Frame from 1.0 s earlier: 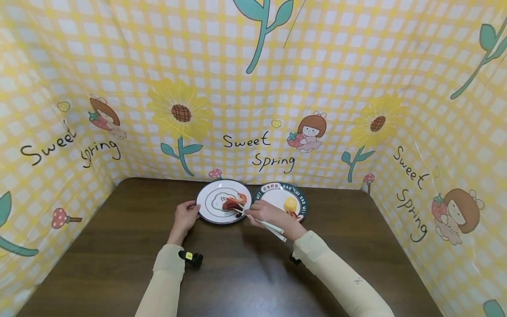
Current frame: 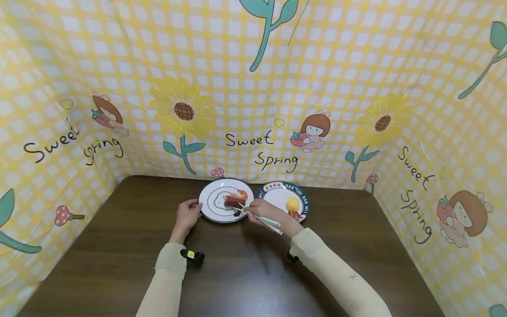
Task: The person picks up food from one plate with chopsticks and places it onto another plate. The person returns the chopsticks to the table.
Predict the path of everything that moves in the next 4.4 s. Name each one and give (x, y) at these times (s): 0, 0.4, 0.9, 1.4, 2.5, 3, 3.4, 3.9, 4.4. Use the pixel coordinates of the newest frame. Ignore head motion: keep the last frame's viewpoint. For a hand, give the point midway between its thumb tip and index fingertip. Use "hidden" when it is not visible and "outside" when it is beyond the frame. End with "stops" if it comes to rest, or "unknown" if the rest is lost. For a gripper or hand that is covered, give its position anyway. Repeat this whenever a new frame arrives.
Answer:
pale green chopsticks: (259, 219) (259, 219) (258, 216) (258, 216) (272, 212) (302, 213) (323, 216) (326, 216) (322, 220)
right hand: (237, 212) (237, 213) (238, 215) (237, 212) (248, 208) (278, 208) (296, 209) (304, 215) (299, 216)

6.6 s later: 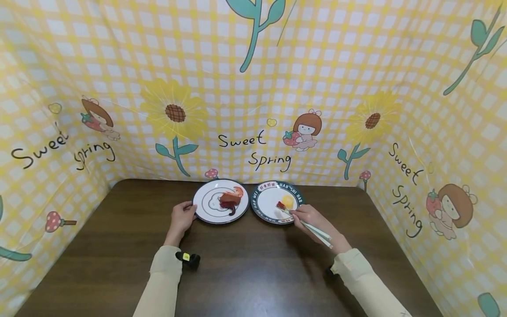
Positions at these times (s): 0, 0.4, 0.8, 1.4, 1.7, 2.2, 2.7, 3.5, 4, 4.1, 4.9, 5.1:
pale green chopsticks: (304, 225) (301, 224) (297, 224) (291, 226) (288, 225) (278, 224) (269, 224) (255, 228) (250, 227) (250, 227) (246, 223) (246, 224)
small striped pork belly piece: (281, 207) (277, 205) (273, 206) (265, 208) (262, 208) (253, 207) (244, 208) (229, 213) (226, 213) stops
right hand: (283, 216) (279, 214) (275, 215) (268, 216) (264, 216) (255, 215) (246, 216) (232, 221) (227, 221) (227, 220) (224, 215) (224, 216)

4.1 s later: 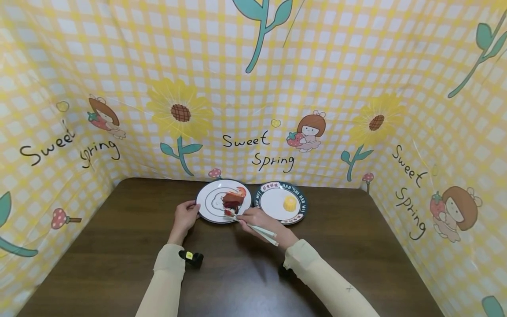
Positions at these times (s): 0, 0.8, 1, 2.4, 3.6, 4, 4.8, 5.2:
pale green chopsticks: (253, 227) (249, 223) (249, 224) (249, 226) (260, 224) (270, 219) (305, 213) (309, 215)
right hand: (230, 220) (227, 215) (227, 216) (228, 218) (236, 217) (246, 214) (282, 204) (290, 209)

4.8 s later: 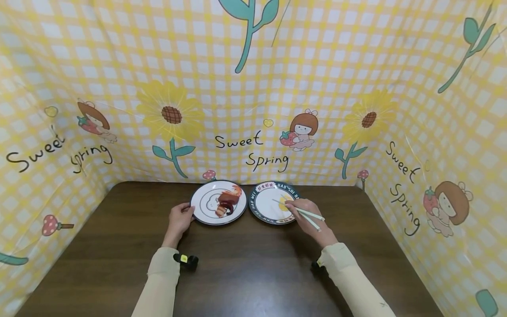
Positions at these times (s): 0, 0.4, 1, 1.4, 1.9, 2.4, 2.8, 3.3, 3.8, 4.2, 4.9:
round yellow food piece: (284, 203) (284, 203) (285, 203) (285, 203) (285, 204) (286, 204) (286, 205) (284, 204) (280, 202) (276, 200) (269, 199)
right hand: (277, 204) (284, 209) (283, 213) (285, 213) (286, 213) (287, 214) (289, 214) (288, 213) (286, 212) (282, 212) (276, 211)

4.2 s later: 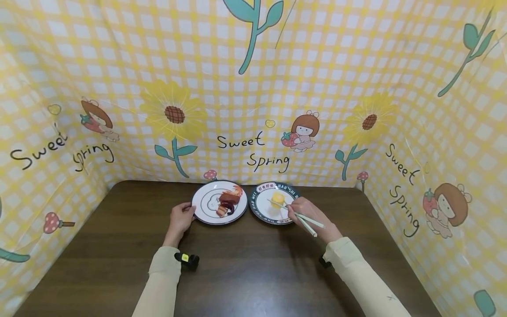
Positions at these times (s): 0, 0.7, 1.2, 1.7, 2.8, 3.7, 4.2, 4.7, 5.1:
pale green chopsticks: (298, 216) (293, 218) (284, 218) (275, 219) (261, 219) (256, 218) (249, 216) stops
round yellow food piece: (277, 200) (270, 199) (261, 201) (252, 202) (239, 206) (236, 207) (232, 205) stops
right hand: (283, 212) (277, 211) (268, 213) (258, 214) (245, 217) (240, 217) (234, 215) stops

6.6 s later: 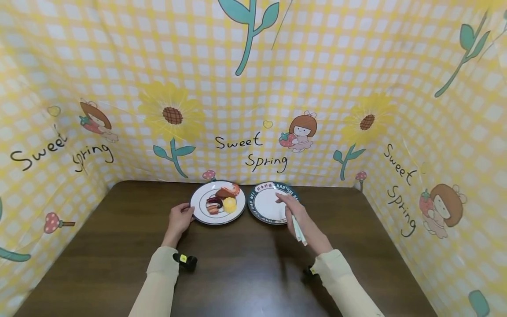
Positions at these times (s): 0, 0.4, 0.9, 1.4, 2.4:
pale green chopsticks: (294, 221) (309, 206) (319, 208) (314, 215) (313, 220)
right hand: (272, 199) (293, 200) (312, 209) (308, 216) (303, 215)

